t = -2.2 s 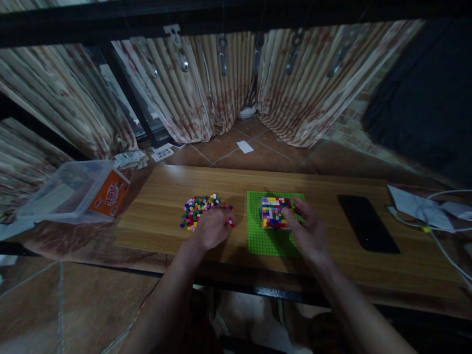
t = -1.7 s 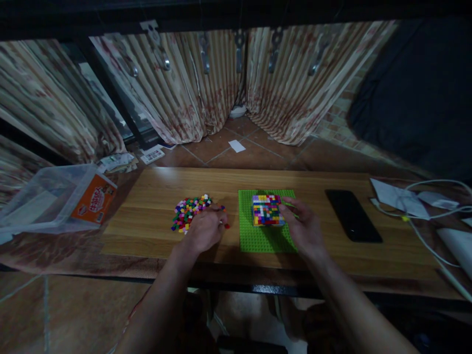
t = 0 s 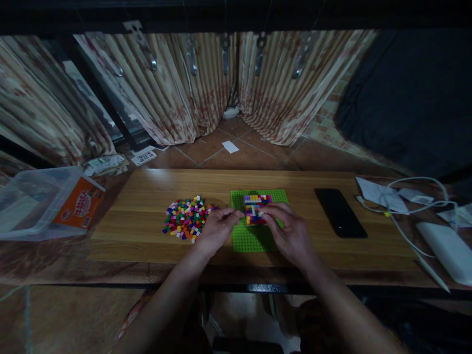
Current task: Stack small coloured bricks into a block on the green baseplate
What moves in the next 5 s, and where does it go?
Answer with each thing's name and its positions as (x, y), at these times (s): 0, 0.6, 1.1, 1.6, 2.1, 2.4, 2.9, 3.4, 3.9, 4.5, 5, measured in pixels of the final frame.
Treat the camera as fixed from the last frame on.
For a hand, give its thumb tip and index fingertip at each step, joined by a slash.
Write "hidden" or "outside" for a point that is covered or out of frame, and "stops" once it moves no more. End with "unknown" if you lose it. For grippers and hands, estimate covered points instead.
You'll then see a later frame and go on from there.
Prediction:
small white brick: (260, 213) (250, 220) hidden hidden hidden hidden hidden hidden hidden hidden hidden
small red brick: (220, 228) (220, 228) (220, 228) (220, 228) (220, 228) (220, 228) (219, 229) hidden hidden (246, 220) (247, 220)
left hand: (244, 213)/(244, 222) (247, 221)/(248, 221) (246, 221)/(250, 222) (246, 222)/(249, 223) (222, 213)/(227, 216) (210, 208)/(216, 211) (213, 209)/(218, 212) (220, 213)/(226, 216) (239, 222)/(245, 226) (245, 221)/(248, 224) (245, 221)/(248, 224)
right hand: (264, 216)/(256, 213) (255, 222)/(248, 220) (254, 220)/(251, 218) (253, 218)/(252, 220) (266, 209)/(265, 212) (253, 220)/(250, 221) (221, 232)/(215, 229) (227, 235)/(221, 238) (250, 223)/(247, 222) stops

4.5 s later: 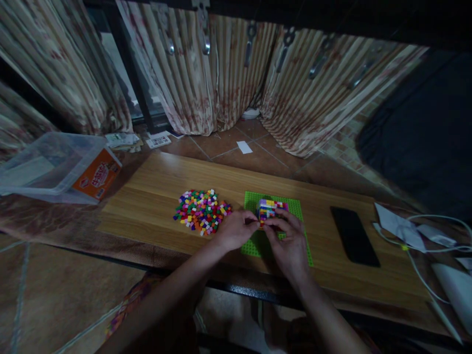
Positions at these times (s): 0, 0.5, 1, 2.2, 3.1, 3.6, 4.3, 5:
small green brick: hidden hidden hidden hidden hidden (236, 222) (258, 218) (287, 214)
left hand: (257, 224)/(260, 227) (257, 224)/(260, 227) (259, 220)/(256, 231) (214, 183)/(215, 192) (205, 183)/(207, 190) (237, 210)/(239, 215) (260, 222)/(255, 221) (268, 219)/(262, 219)
right hand: (267, 225)/(264, 224) (268, 226)/(263, 225) (284, 219)/(280, 217) (230, 241)/(222, 238) (220, 238)/(218, 236) (239, 226)/(235, 222) (259, 224)/(254, 218) (287, 219)/(284, 216)

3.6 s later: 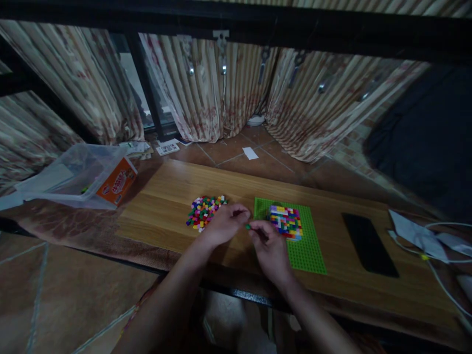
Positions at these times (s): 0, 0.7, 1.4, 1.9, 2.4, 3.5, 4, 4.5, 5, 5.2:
small green brick: (249, 227) (271, 223) (300, 220) hidden hidden hidden hidden hidden hidden hidden
left hand: (249, 215)/(251, 220) (274, 227)/(268, 226) (282, 225)/(275, 225) (274, 225)/(270, 226) (271, 226)/(269, 227) (275, 228)/(271, 229) (275, 230)/(271, 231) (280, 230)/(276, 228) (288, 235)/(285, 227) (279, 227)/(277, 222)
right hand: (252, 232)/(247, 228) (273, 230)/(267, 224) (300, 224)/(297, 222) (286, 230)/(286, 229) (283, 229)/(286, 229) (286, 226)/(286, 228) (284, 224)/(285, 227) (293, 225)/(289, 222) (287, 233)/(282, 232) (294, 229)/(290, 227)

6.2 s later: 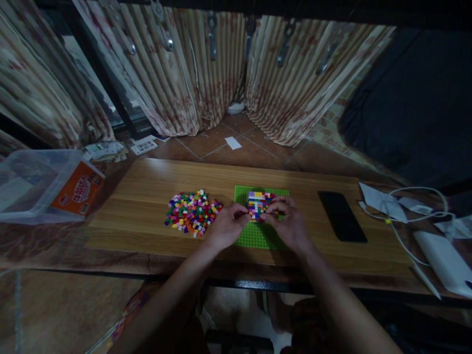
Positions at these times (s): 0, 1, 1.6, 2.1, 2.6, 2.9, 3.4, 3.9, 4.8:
small pale pink brick: hidden hidden (235, 209) (254, 208) (251, 214) (250, 214) (249, 216) hidden hidden
left hand: (250, 218)/(251, 217) (216, 214)/(220, 214) (234, 212)/(234, 213) (253, 214)/(253, 213) (249, 215)/(252, 215) (248, 215)/(251, 217) (248, 217)/(250, 218) (247, 217)/(250, 216) (217, 215)/(224, 216)
right hand: (262, 214)/(266, 216) (270, 209)/(269, 212) (265, 214)/(261, 213) (272, 212)/(268, 212) (269, 216)/(266, 217) (268, 216)/(266, 217) (268, 215)/(268, 217) (266, 211)/(270, 212) (272, 207)/(271, 211)

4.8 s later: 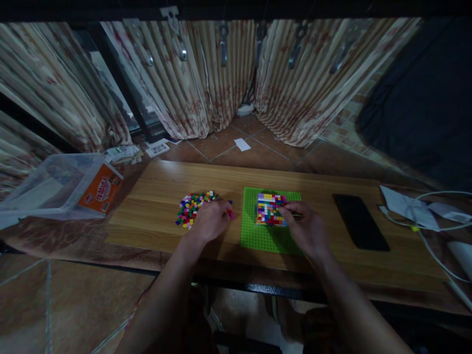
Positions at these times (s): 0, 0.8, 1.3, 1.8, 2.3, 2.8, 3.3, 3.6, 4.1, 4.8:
small pink brick: (232, 216) (232, 216) (232, 216) (232, 216) (232, 216) (232, 216) (232, 216) (232, 216) (232, 216) (263, 220)
left hand: (226, 216)/(232, 216) (228, 216)/(232, 220) (260, 219)/(259, 210) (263, 218)/(263, 210) (257, 218)/(258, 216) (257, 221)/(260, 220) (258, 220)/(261, 220) (243, 214)/(247, 214) (228, 222)/(236, 224) (255, 222)/(254, 223)
right hand: (281, 209)/(281, 213) (288, 208)/(286, 212) (270, 219)/(263, 213) (274, 219)/(268, 217) (271, 219)/(269, 218) (270, 219)/(271, 219) (269, 219)/(270, 222) (272, 218)/(274, 218) (279, 213)/(278, 215) (267, 223)/(262, 220)

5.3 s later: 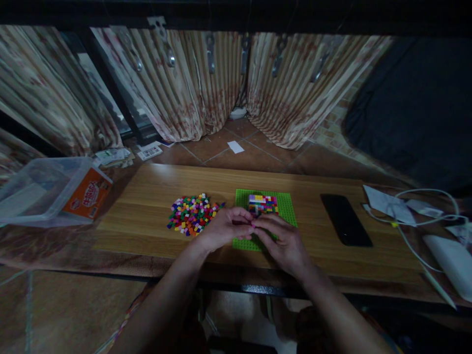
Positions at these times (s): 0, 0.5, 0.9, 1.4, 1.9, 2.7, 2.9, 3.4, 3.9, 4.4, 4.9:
small pink brick: (250, 223) (269, 223) (262, 221) hidden hidden hidden hidden hidden hidden hidden hidden
small bright pink brick: hidden hidden hidden hidden hidden (215, 210) (216, 212) (232, 211) (252, 226) (254, 232) (265, 233)
left hand: (259, 230)/(254, 225) (249, 220)/(249, 220) (250, 221)/(251, 223) (248, 222)/(249, 223) (250, 222)/(252, 224) (215, 215)/(217, 211) (214, 217)/(219, 211) (233, 217)/(234, 215) (251, 222)/(251, 221) (257, 230)/(251, 236) (256, 232)/(252, 236)
right hand: (257, 231)/(249, 226) (271, 222)/(268, 221) (266, 223)/(261, 223) (265, 220)/(263, 223) (264, 221)/(261, 224) (264, 221)/(262, 222) (264, 222)/(261, 222) (261, 222)/(256, 220) (258, 228)/(248, 224) (256, 232)/(249, 230) (265, 233)/(263, 232)

